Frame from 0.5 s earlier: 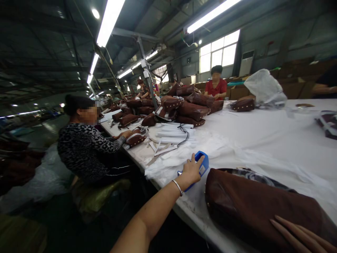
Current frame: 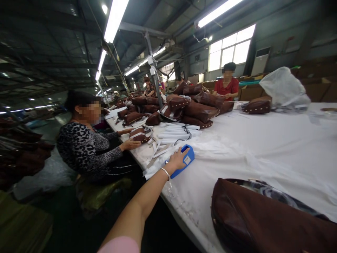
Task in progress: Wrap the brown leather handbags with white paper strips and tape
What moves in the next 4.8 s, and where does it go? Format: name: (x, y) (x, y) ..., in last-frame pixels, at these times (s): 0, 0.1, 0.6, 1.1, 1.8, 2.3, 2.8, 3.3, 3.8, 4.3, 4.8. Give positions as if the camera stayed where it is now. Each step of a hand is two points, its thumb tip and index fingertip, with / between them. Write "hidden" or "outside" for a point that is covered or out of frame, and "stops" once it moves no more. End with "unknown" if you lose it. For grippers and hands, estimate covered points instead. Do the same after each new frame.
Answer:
brown leather handbag: hidden hidden (278, 231) (278, 233) (279, 227) (269, 213) (262, 202) (261, 200) (261, 199) (258, 194) (257, 189)
left hand: (184, 165)/(188, 148) (182, 162)/(185, 146) outside/(283, 235) (242, 233)/(272, 245) (245, 222)/(251, 209) (242, 220)/(251, 222) (220, 198)/(240, 197) (241, 217)/(246, 203) (257, 218)/(262, 194) (253, 220)/(252, 190) (252, 216)/(249, 188)

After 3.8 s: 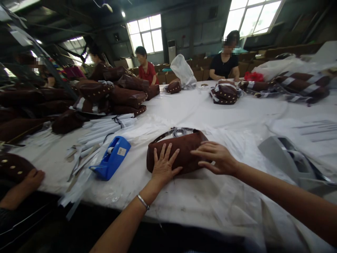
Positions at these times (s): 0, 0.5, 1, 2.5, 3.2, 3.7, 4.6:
brown leather handbag: (178, 153) (178, 150) (177, 147) (179, 153) (155, 139) (172, 167) (170, 165)
left hand: (180, 166)/(179, 149) (179, 169)/(174, 149) (178, 167)/(172, 149) (172, 175)/(174, 157) (174, 167)/(176, 157) (155, 169)/(158, 159) (172, 172)/(173, 157)
right hand: (200, 162)/(190, 151) (187, 154)/(185, 140) (178, 154)/(172, 141) (213, 148)/(210, 144) (170, 145)/(170, 129) (169, 192)/(161, 175) (180, 176)/(175, 159)

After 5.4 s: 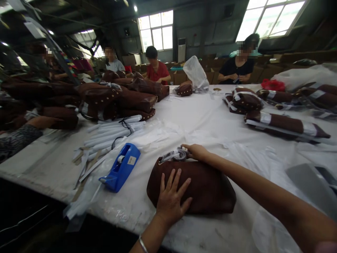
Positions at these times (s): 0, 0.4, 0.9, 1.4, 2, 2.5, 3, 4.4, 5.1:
brown leather handbag: (191, 186) (192, 185) (193, 184) (192, 184) (190, 182) (190, 184) (193, 188) (186, 176) (189, 186)
rolled white paper tube: hidden hidden hidden hidden hidden hidden hidden (137, 128) (214, 241)
left hand: (192, 199)/(191, 180) (192, 198)/(191, 179) (190, 197)/(190, 178) (191, 198)/(191, 178) (185, 189)/(185, 177) (181, 185)/(174, 166) (190, 208)/(192, 190) (190, 203)/(188, 186) (180, 205)/(193, 190)
right hand: (188, 156)/(182, 146) (187, 150)/(182, 141) (183, 152)/(176, 148) (178, 148)/(175, 147) (183, 180)/(177, 163) (190, 191)/(184, 172) (200, 200)/(192, 184) (158, 125)/(156, 121) (283, 248)/(264, 227)

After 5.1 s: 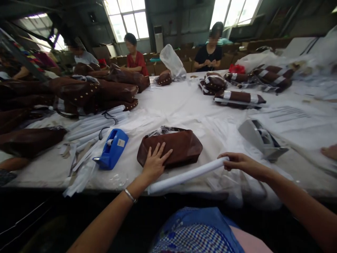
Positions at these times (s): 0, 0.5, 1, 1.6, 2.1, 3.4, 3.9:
brown leather handbag: (170, 148) (170, 147) (170, 149) (170, 149) (167, 146) (133, 126) (133, 126)
rolled white paper tube: (188, 176) (188, 159) hidden hidden hidden (123, 115) (123, 116)
left hand: (164, 163)/(172, 150) (169, 165)/(173, 152) (172, 166)/(175, 154) (173, 163)/(179, 152) (170, 159)/(173, 146) (132, 134)/(119, 131) (132, 135)/(121, 131)
right hand: (223, 162)/(217, 159) (202, 154)/(199, 153) (187, 167)/(179, 156) (193, 164)/(189, 164) (187, 161)/(187, 153) (208, 127)/(206, 127) (268, 106)/(265, 106)

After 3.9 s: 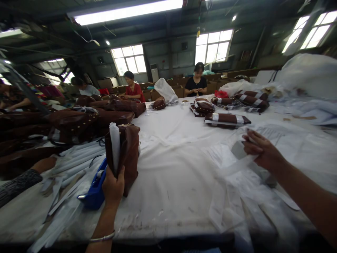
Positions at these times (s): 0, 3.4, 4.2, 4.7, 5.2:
brown leather handbag: (124, 156) hidden (140, 154) (125, 159) (124, 159)
rolled white paper tube: (115, 146) hidden (136, 145) (116, 152) (115, 155)
white paper strip: (240, 163) outside hidden hidden hidden
white paper strip: hidden hidden hidden (181, 137) (186, 120)
right hand: (246, 134)/(244, 133) outside unknown

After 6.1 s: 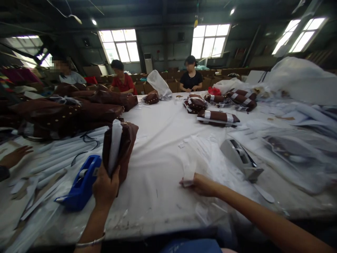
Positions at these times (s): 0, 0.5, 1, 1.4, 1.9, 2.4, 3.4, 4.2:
white paper strip: (189, 171) (182, 175) (179, 171) (178, 168) (179, 170) (179, 170) hidden hidden
right hand: (189, 187)/(181, 186) (194, 219)/(192, 219) unknown

